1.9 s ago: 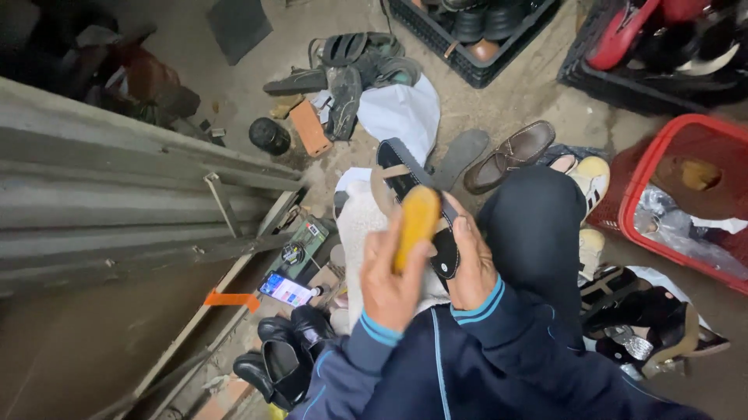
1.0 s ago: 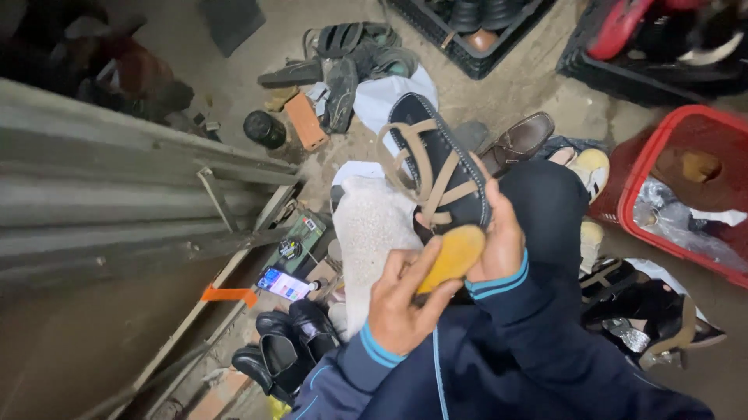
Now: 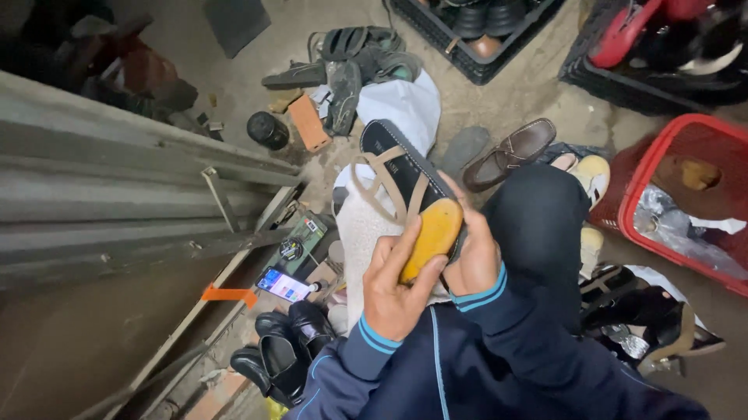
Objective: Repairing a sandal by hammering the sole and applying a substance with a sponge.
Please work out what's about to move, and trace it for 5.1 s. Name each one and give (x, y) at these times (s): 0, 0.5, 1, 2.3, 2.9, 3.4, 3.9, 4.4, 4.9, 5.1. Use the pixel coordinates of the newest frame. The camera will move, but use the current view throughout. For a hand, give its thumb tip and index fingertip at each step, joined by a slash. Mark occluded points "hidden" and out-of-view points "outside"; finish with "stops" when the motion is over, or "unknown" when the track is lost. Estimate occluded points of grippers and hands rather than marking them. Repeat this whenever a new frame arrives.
yellow wooden shoe brush: (432, 238) (428, 263) (348, 225) (375, 254) (354, 230) (343, 237) (334, 235) (338, 232) (344, 232) (327, 226)
black sandal with tan straps: (409, 184) (410, 183) (383, 222) (392, 234) (400, 223) (385, 220) (375, 223) (383, 222) (382, 220) (370, 210)
left hand: (439, 260)/(415, 221) (436, 285)/(411, 245) (354, 243)/(330, 214) (379, 276)/(361, 243) (363, 249)/(343, 217) (357, 249)/(336, 223) (339, 243)/(328, 222) (342, 239)/(332, 219) (350, 242)/(336, 221) (337, 243)/(314, 210)
right hand: (462, 204)/(439, 173) (473, 187)/(432, 167) (392, 259)/(390, 212) (412, 256)/(400, 228) (423, 261)/(415, 211) (378, 226)/(381, 210) (374, 232)/(371, 209) (383, 230)/(382, 205) (380, 229)/(382, 206) (357, 219)/(359, 201)

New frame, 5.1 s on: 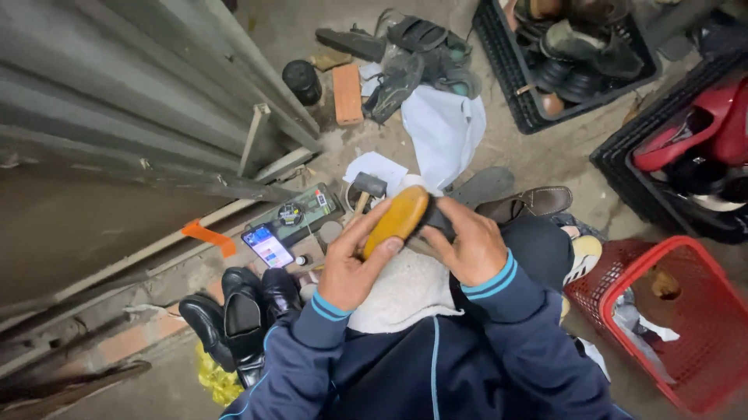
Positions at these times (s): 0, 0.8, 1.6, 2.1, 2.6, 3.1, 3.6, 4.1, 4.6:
yellow wooden shoe brush: (396, 222) (409, 224) (385, 222) (405, 234) (390, 221) (395, 233) (393, 231) (409, 232) (401, 214)
black sandal with tan straps: (435, 220) (463, 227) (470, 235) (474, 241) (476, 240) (483, 261) (432, 225) (450, 231) (475, 219)
left hand: (400, 241)/(388, 200) (410, 245)/(406, 197) (395, 242)/(386, 205) (409, 255)/(402, 215) (394, 240)/(387, 201) (399, 251)/(393, 212) (398, 246)/(390, 212) (414, 249)/(406, 209) (404, 242)/(385, 183)
right hand: (420, 224)/(426, 207) (475, 231)/(485, 201) (502, 246)/(508, 212) (505, 253)/(511, 220) (515, 257)/(521, 227) (516, 296)/(508, 248) (425, 234)/(431, 212) (443, 235)/(445, 216) (487, 218)/(495, 195)

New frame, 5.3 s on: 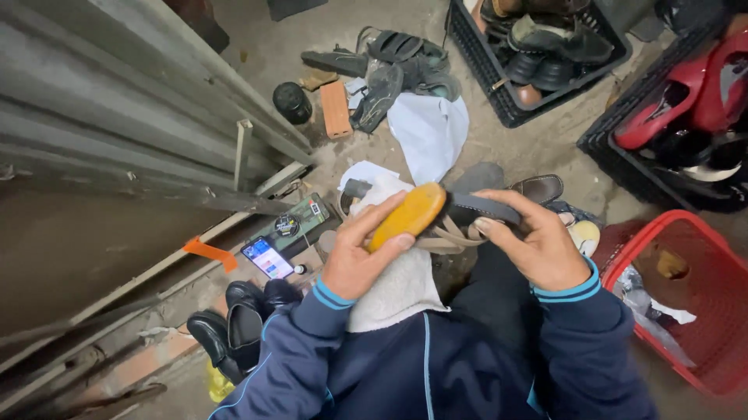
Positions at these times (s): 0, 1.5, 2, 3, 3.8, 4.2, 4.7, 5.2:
yellow wooden shoe brush: (408, 217) (451, 213) (445, 203) (437, 218) (400, 194) (412, 197) (414, 213) (382, 210)
black sandal with tan straps: (465, 217) (450, 179) (462, 189) (465, 196) (457, 200) (458, 209) (467, 224) (477, 229)
left hand: (414, 236)/(403, 186) (459, 235)/(441, 190) (454, 220)/(436, 177) (445, 237)/(429, 199) (407, 208)/(392, 179) (415, 213)/(406, 178) (418, 228)/(412, 193) (385, 220)/(378, 197)
right hand: (480, 221)/(475, 191) (512, 159)/(471, 139) (507, 163)/(471, 139) (511, 172)/(479, 148) (496, 177)/(473, 151) (480, 195)/(462, 162) (496, 217)/(473, 197) (503, 225)/(501, 206)

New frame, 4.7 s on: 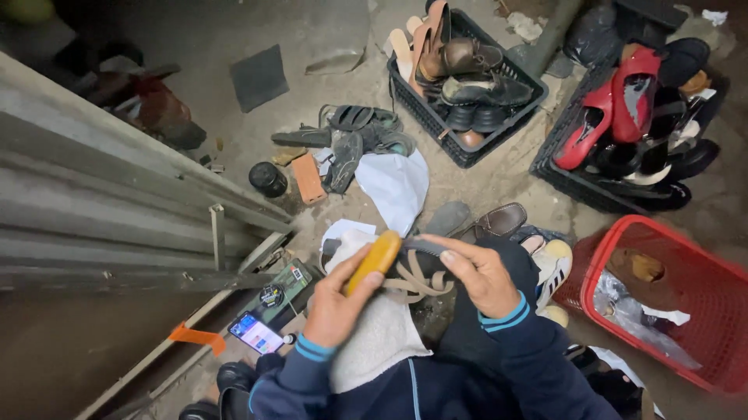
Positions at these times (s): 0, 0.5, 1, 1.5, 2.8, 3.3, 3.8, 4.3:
yellow wooden shoe brush: (374, 262) (350, 265) (371, 262) (410, 254) (359, 239) (326, 251) (358, 256) (357, 257)
black sandal with tan straps: (421, 264) (433, 267) (448, 265) (481, 267) (388, 245) (368, 241) (407, 253) (413, 257)
left hand: (379, 276)/(371, 245) (354, 274)/(345, 253) (377, 273)/(367, 247) (416, 268)/(404, 245) (367, 252)/(349, 224) (335, 269)/(309, 235) (365, 270)/(350, 235) (366, 268)/(351, 242)
right hand: (443, 253)/(422, 238) (455, 259)/(450, 242) (488, 262)/(478, 248) (502, 272)/(498, 255) (389, 252)/(389, 235) (365, 253)/(364, 223) (415, 266)/(406, 232) (434, 268)/(428, 240)

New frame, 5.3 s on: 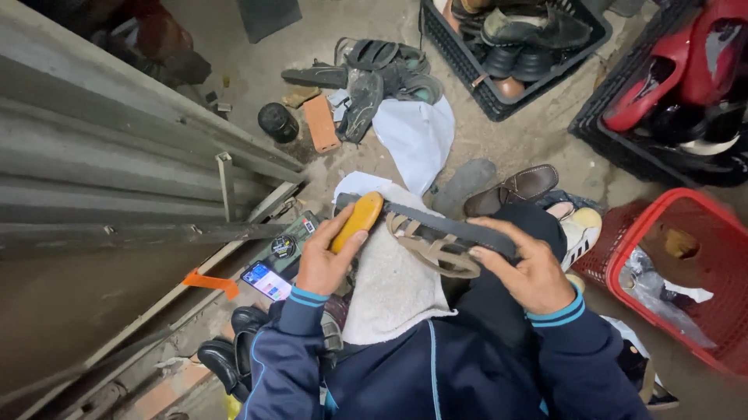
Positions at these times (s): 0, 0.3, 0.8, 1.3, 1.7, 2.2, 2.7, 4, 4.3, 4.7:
yellow wooden shoe brush: (356, 222) (363, 219) (376, 236) (365, 230) (371, 259) (374, 256) (384, 256) (359, 266) (397, 250) (405, 258)
black sandal with tan straps: (444, 234) (444, 232) (447, 239) (441, 238) (442, 240) (442, 242) (442, 240) (437, 242) (434, 246) (436, 250)
left hand: (361, 235)/(350, 207) (370, 230)/(355, 202) (383, 250)/(369, 221) (373, 246)/(360, 218) (378, 274)/(364, 247) (382, 271)/(367, 245) (391, 272)/(376, 242) (366, 280)/(352, 247) (402, 275)/(390, 240) (407, 275)/(394, 242)
right hand: (474, 252)/(472, 220) (479, 245)/(480, 216) (482, 231)/(484, 223) (481, 226)/(483, 222) (479, 225)/(482, 221) (484, 232)/(482, 229) (484, 232)/(480, 229) (476, 232)/(477, 226) (466, 247)/(468, 228) (471, 251)/(472, 234)

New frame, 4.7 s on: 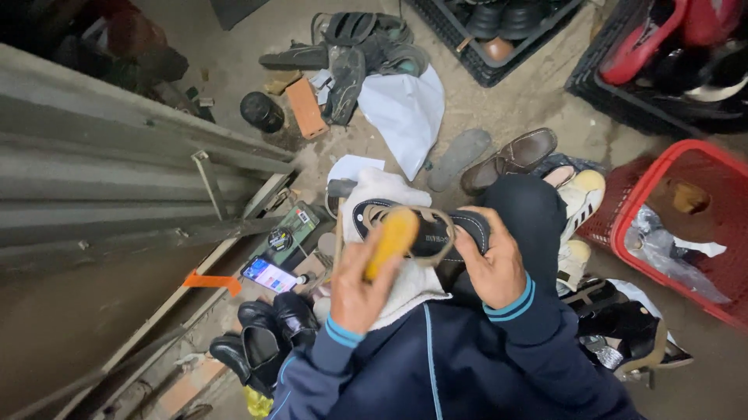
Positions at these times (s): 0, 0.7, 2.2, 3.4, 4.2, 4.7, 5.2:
yellow wooden shoe brush: (392, 243) (416, 234) (453, 248) (437, 268) (401, 254) (422, 247) (435, 249)
black sandal with tan straps: (423, 232) (421, 230) (431, 186) (430, 184) (439, 196) (430, 204) (437, 190)
left hand: (395, 260)/(379, 228) (418, 256)/(401, 215) (453, 277)/(440, 227) (440, 293)/(425, 245) (406, 274)/(390, 234) (427, 270)/(412, 228) (443, 270)/(420, 228)
right hand: (459, 230)/(459, 212) (470, 217)/(449, 206) (490, 219)/(468, 195) (491, 204)/(459, 188) (499, 212)/(460, 192) (484, 221)/(463, 207) (489, 218)/(467, 192)

